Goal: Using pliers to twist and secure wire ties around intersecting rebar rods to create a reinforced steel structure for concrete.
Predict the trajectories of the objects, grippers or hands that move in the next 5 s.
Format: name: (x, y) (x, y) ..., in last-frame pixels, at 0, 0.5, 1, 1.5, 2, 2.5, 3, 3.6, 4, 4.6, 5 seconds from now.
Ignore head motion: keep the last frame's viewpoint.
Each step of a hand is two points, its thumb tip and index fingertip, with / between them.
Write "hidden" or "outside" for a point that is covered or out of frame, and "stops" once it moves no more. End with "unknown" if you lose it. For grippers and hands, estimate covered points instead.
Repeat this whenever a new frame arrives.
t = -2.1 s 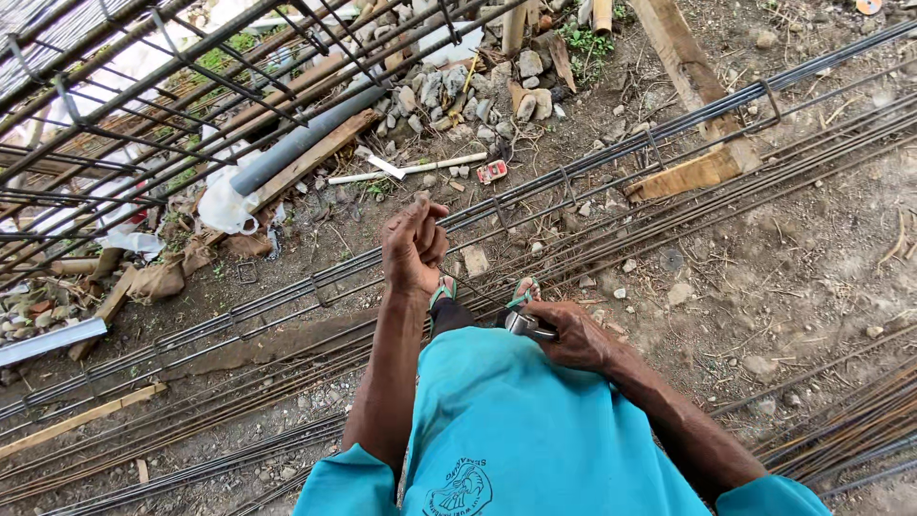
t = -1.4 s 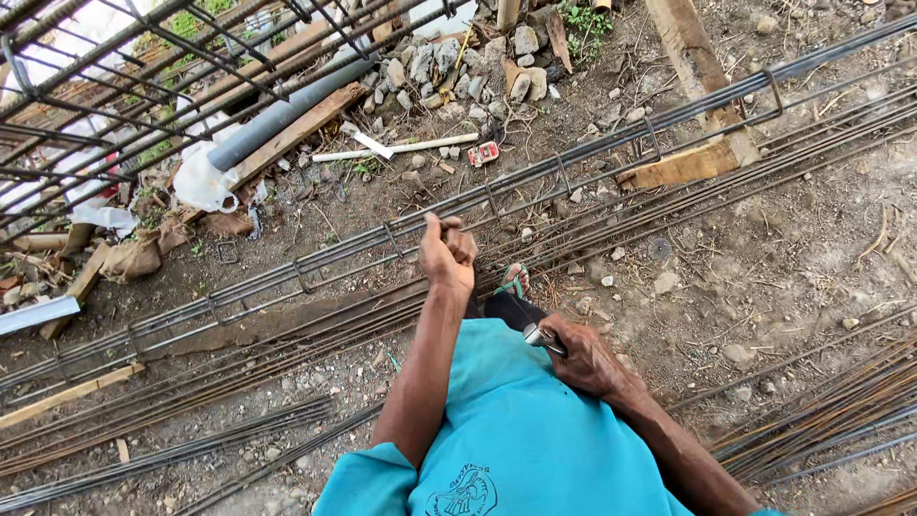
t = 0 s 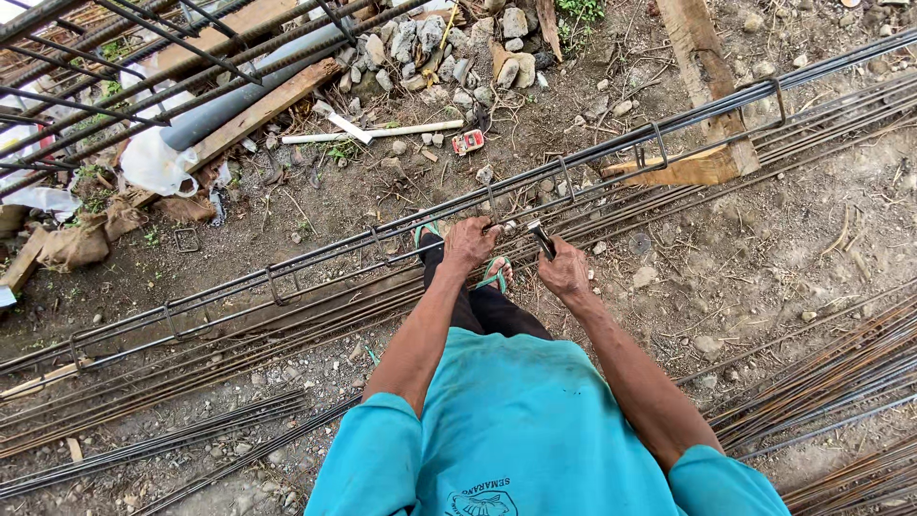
metal pliers with red handles: (553, 254) (576, 271) (578, 272) (557, 257) (529, 251) (510, 260) (515, 250) (510, 251) (512, 241) (519, 236) (512, 239)
left hand: (496, 227)/(489, 223) (480, 228)/(451, 206) (474, 223)/(420, 199) (499, 226)/(486, 217) (482, 212)/(482, 223) (478, 212)/(476, 228) (495, 223)/(488, 227) (494, 212)/(486, 221) (495, 213)/(481, 211) (499, 219)/(492, 230) (485, 223)/(486, 231)
right hand: (543, 254)/(545, 244) (564, 265)/(562, 265) (565, 268)/(562, 265) (548, 252)/(544, 250) (510, 239)/(507, 234) (494, 232)/(492, 241) (486, 228)/(494, 234) (491, 232)/(495, 232) (499, 229)/(501, 228) (497, 229)/(500, 227) (489, 236)/(504, 227)

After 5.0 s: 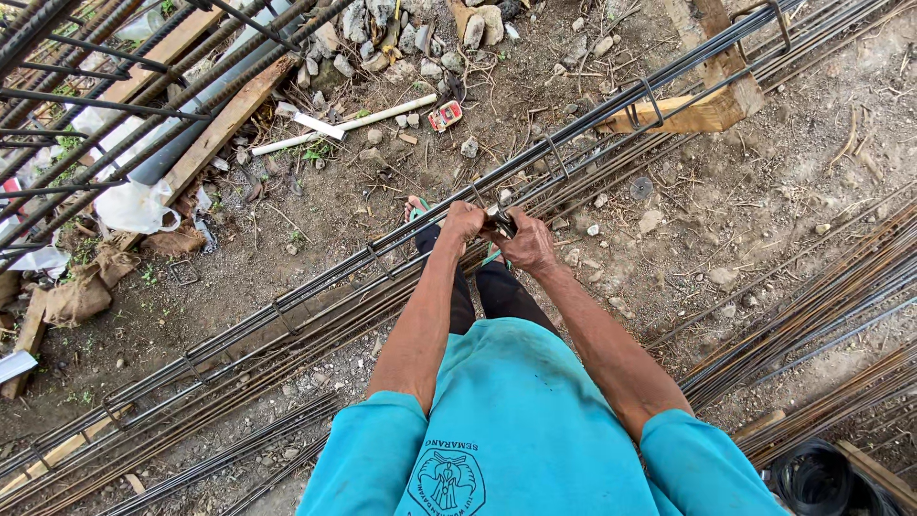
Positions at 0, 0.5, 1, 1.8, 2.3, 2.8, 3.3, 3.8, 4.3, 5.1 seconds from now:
metal pliers with red handles: (512, 231) (521, 227) (481, 263) (530, 233) (512, 276) (546, 278) (525, 277) stops
thin dark tie wire: hidden hidden hidden hidden hidden hidden (546, 349) (542, 353) (544, 360) (581, 359)
left hand: (479, 209)/(482, 216) (488, 211)/(484, 219) (487, 210)/(480, 221) (484, 210)/(475, 224) (488, 209)/(480, 223) (487, 234)/(486, 227) (479, 235)/(479, 229) (480, 239)/(483, 240) (479, 243)/(481, 241) (519, 216)/(530, 237)
right hand: (487, 233)/(501, 219) (507, 222)/(510, 223) (475, 230)/(474, 235) (507, 216)/(509, 219) (500, 269)/(494, 252) (525, 253)/(521, 275) (510, 280)/(503, 233) (511, 279)/(502, 238) (511, 275)/(495, 251) (537, 293)/(522, 297)

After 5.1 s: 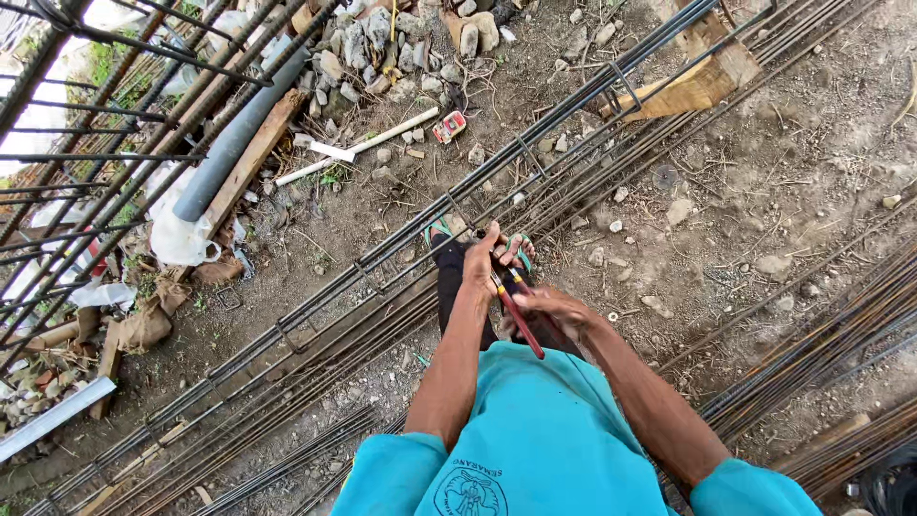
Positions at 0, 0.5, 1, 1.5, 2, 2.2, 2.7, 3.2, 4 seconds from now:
metal pliers with red handles: (504, 285) (503, 271) (511, 280) (513, 273) stops
left hand: (494, 221)/(508, 241) (513, 233)/(511, 251) (514, 241)/(511, 259) (514, 240)/(522, 254) (519, 237)/(511, 242) (521, 235)/(510, 240) (522, 234)/(513, 243) (523, 239)/(526, 253) (519, 235)/(512, 243)
right hand: (513, 299)/(503, 303) (510, 305)/(524, 292) (507, 318)/(514, 324) (526, 311)/(538, 302) (528, 299)/(524, 282) (528, 294)/(524, 287) (526, 296)/(537, 312) (523, 317)/(544, 294) (525, 306)/(532, 305)

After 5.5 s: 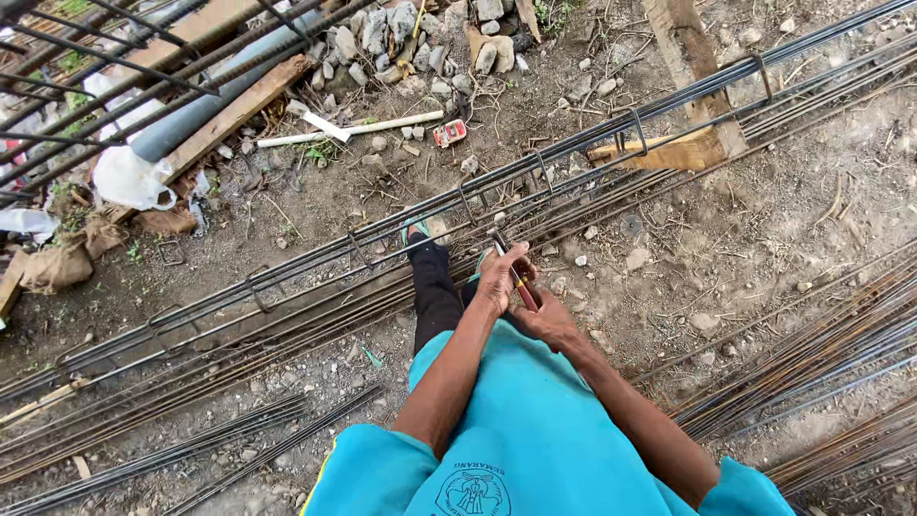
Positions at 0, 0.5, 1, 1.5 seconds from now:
metal pliers with red handles: (516, 277) (538, 287) (559, 287) (634, 280)
left hand: (528, 246)/(525, 250) (550, 256)/(543, 238) (534, 244)/(529, 236) (535, 278)/(539, 271)
right hand: (500, 309)/(521, 287) (523, 287)/(515, 293) (543, 290)/(531, 294) (605, 268)/(600, 301)

